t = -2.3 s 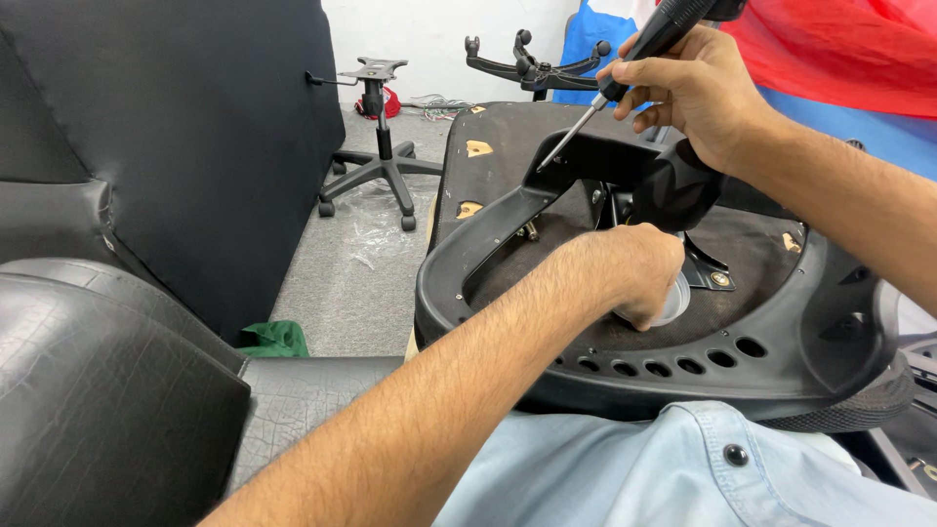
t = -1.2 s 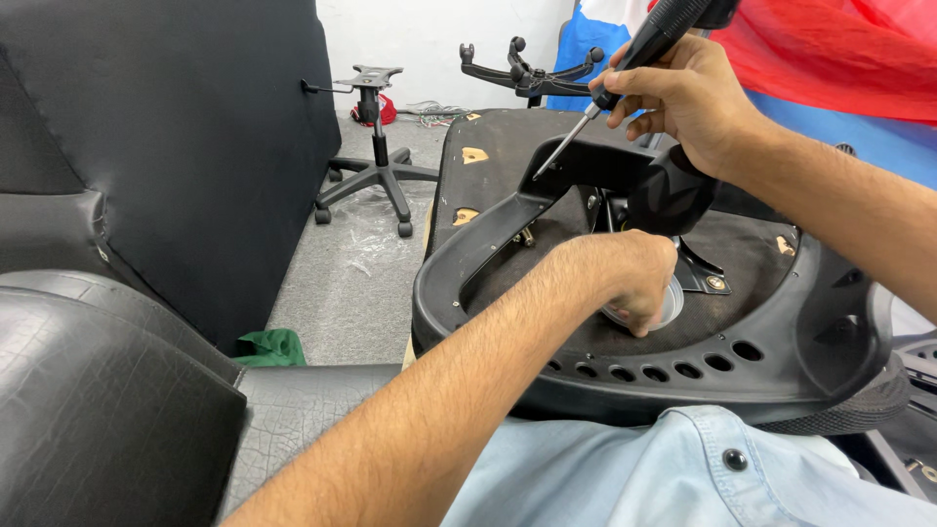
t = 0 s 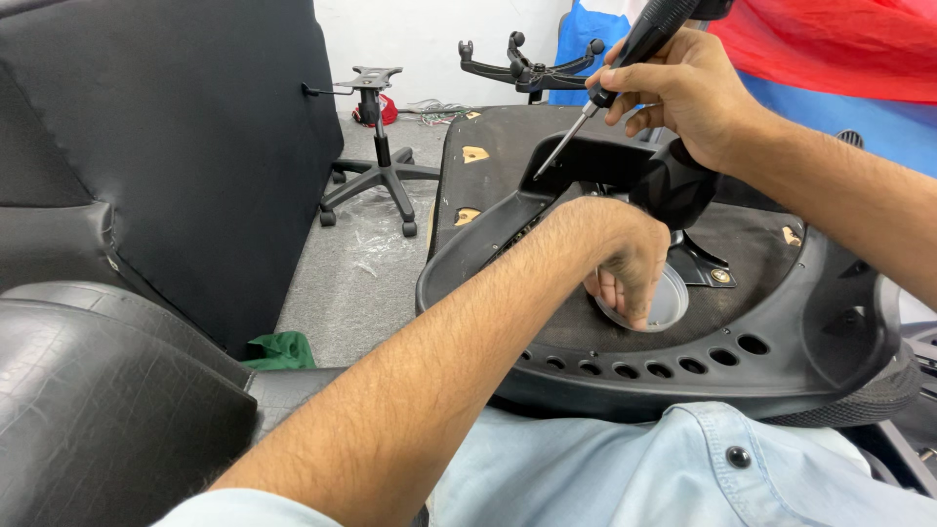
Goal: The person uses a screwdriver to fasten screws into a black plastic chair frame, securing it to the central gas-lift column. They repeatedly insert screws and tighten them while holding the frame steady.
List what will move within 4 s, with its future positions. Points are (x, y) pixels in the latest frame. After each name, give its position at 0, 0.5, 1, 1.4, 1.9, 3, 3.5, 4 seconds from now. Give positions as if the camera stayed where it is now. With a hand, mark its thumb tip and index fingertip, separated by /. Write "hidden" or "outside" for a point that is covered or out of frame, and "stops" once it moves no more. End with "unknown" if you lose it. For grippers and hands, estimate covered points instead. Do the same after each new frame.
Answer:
black-handled screwdriver: (624, 69) (622, 68) (622, 70) (624, 67) (800, 24) (825, 151) (798, 249) (809, 233)
black plastic chair frame with holes: (659, 378) (659, 378) (659, 378) (659, 378) (659, 378) (659, 378) (629, 371) (610, 322)
left hand: (637, 330)/(631, 308) (633, 326)/(642, 311) (655, 320)/(662, 300) (674, 261)/(693, 272) (644, 204)/(656, 193) (634, 210)/(623, 183) (474, 270)/(459, 239) (530, 168)/(534, 100)
right hand: (609, 76)/(610, 66) (608, 75)/(607, 68) (608, 77)/(607, 72) (611, 74)/(610, 66) outside (749, 194)/(760, 190) (739, 275)/(739, 258) (744, 267)/(746, 259)

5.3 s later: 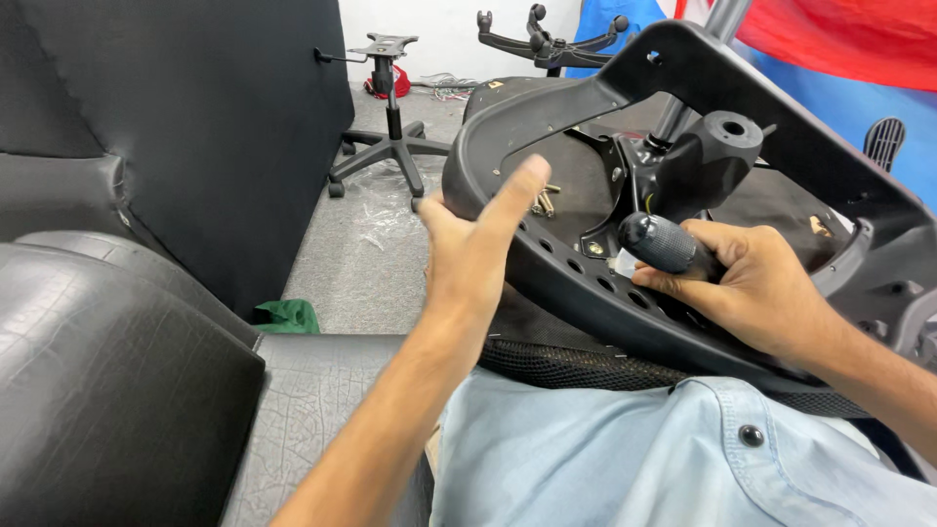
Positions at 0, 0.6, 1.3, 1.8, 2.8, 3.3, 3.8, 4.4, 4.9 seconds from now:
black-handled screwdriver: (694, 261) (706, 260) (716, 226) (704, 226) (692, 214) (686, 244) (682, 259) (707, 253) (698, 261)
black plastic chair frame with holes: (603, 296) (616, 327) (628, 265) (625, 274) (623, 274) (624, 276) (627, 283) stops
left hand: (532, 172)/(481, 182) (599, 306)/(588, 302) (609, 235)/(595, 211) (607, 240)/(585, 209) (605, 240)/(590, 211) (618, 254)/(601, 221) (643, 261)/(630, 242) (633, 264)/(611, 249) (633, 267)/(622, 252)
right hand: (647, 280)/(648, 268) (651, 266)/(651, 260) (657, 247)/(654, 250) (649, 256)/(654, 257) (636, 254)/(659, 247) (641, 249)/(654, 257) (641, 262)/(647, 260) (643, 265)/(650, 275) (640, 259)/(638, 270)

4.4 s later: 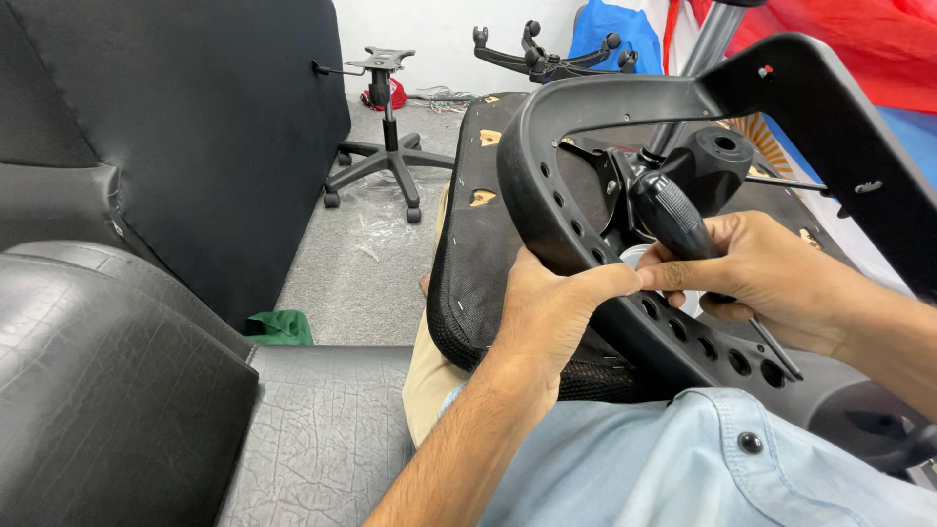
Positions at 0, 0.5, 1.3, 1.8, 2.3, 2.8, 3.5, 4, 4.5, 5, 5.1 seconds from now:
black-handled screwdriver: (706, 266) (697, 274) (696, 277) (747, 200) (833, 178) (830, 196) (822, 208) (820, 203) (788, 185) (790, 212) (805, 211)
left hand: (634, 276)/(611, 261) (634, 278)/(623, 264) (638, 271)/(607, 250) (631, 272)/(602, 259) (630, 269)/(584, 251) (628, 270)/(590, 255) (629, 274)/(603, 265) (630, 271)/(593, 258) (631, 271)/(593, 256) (626, 273)/(604, 263) (627, 274)/(605, 256)
right hand: (644, 277)/(650, 287) (641, 271)/(638, 282) (648, 269)/(651, 282) (748, 190)/(705, 172) (850, 135)/(787, 142) (812, 197)/(786, 173) (817, 223)/(799, 186) (754, 229)/(753, 195) (757, 229)/(727, 188) (732, 263)/(714, 237) (745, 249)/(723, 221)

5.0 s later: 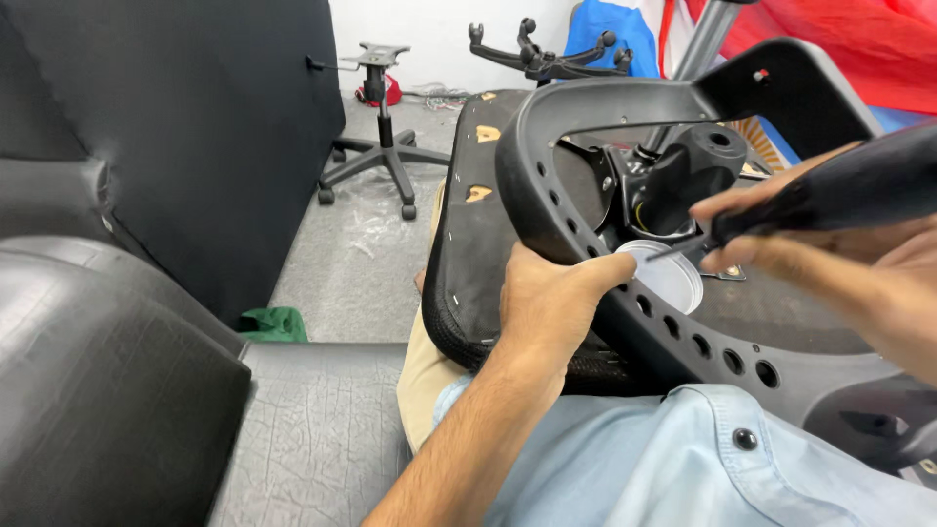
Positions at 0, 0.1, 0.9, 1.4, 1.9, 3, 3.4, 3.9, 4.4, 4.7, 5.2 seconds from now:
black-handled screwdriver: (798, 205) (814, 205) hidden hidden hidden (871, 161) (821, 212) (790, 185) (749, 203) (748, 205) (742, 210)
black plastic chair frame with holes: (621, 296) (624, 297) (626, 297) (620, 304) (623, 205) (574, 184) (564, 184) stops
left hand: (630, 264)/(608, 253) (632, 264)/(609, 247) (636, 271)/(580, 248) (631, 276)/(590, 254) (613, 157)/(582, 140) (575, 137)/(541, 111) (565, 139)/(531, 101) (565, 137)/(529, 99) (565, 137)/(528, 101) (561, 129)/(523, 98) (562, 131)/(520, 97)
right hand: (737, 256)/(720, 230) (751, 242)/(730, 213) (863, 161)/(842, 164) (876, 169)/(857, 170) (898, 167)/(877, 162) (798, 184)/(784, 150) (755, 234)/(764, 171) (720, 215)/(738, 137) (694, 224)/(703, 157) (692, 224)/(705, 155) (690, 232)/(701, 161)

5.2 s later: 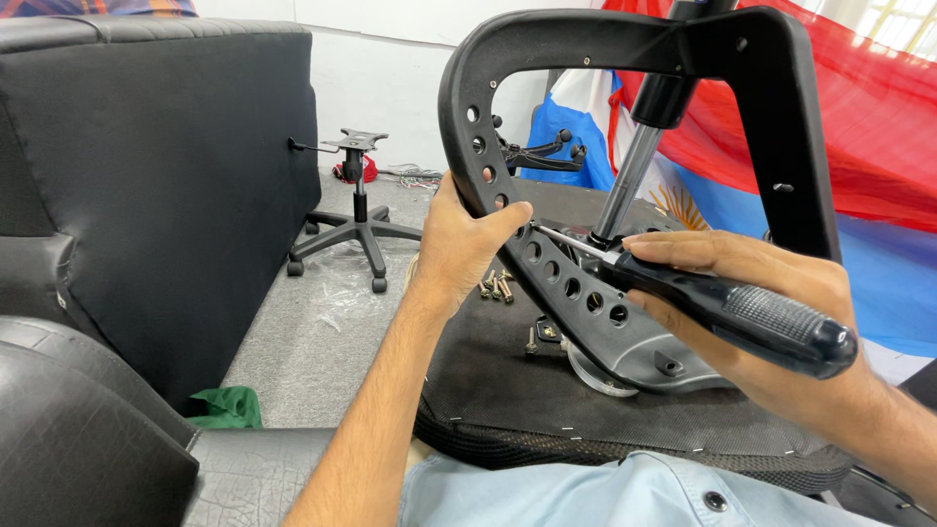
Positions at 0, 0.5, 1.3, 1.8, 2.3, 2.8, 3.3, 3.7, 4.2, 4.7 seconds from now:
black-handled screwdriver: (678, 290) (673, 295) (711, 257) (702, 246) (708, 238) (705, 253) (701, 251) (711, 265) (712, 245) (715, 234)
left hand: (526, 209)/(490, 176) (526, 207)/(489, 174) (530, 208)/(498, 182) (528, 208)/(508, 188) stops
right hand: (637, 307)/(641, 248) (638, 311)/(637, 254) (650, 274)/(667, 242) (671, 270)/(675, 223) (672, 261)/(669, 226) (645, 263)/(680, 234) (658, 273)/(650, 229) (645, 264)/(674, 234) (668, 266)/(657, 221) (651, 248)/(689, 222)

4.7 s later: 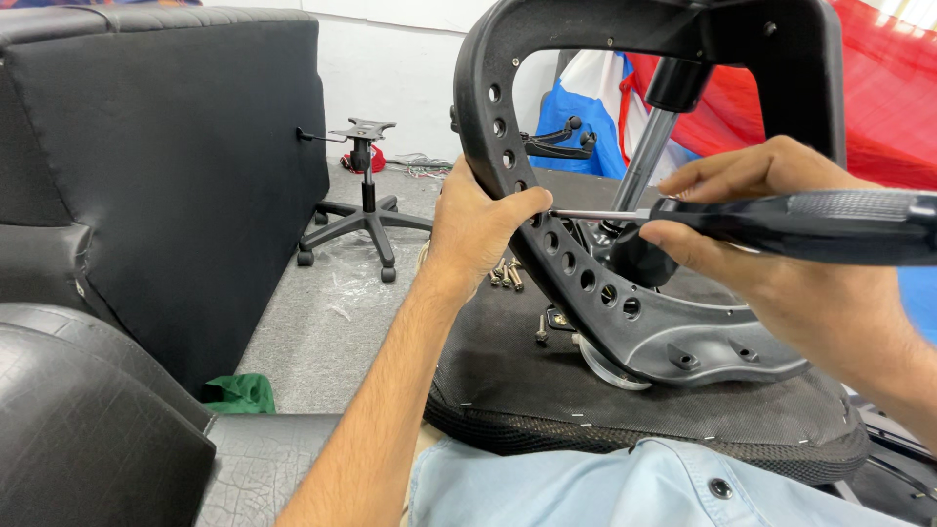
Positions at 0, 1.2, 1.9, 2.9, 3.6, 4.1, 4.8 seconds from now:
black-handled screwdriver: (732, 221) (728, 246) (729, 223) (723, 222) (729, 233) (730, 228) (736, 226)
left hand: (544, 198)/(520, 177) (541, 245)/(528, 209) (544, 249)/(530, 208) (545, 248)/(532, 208) (547, 250)/(531, 209) (545, 252)/(531, 210) (546, 263)/(532, 212)
right hand: (664, 236)/(704, 209) (683, 267)/(677, 229) (659, 240)/(688, 199) (661, 244)/(679, 198) (671, 254)/(664, 217) (665, 249)/(675, 202) (686, 251)/(674, 220)

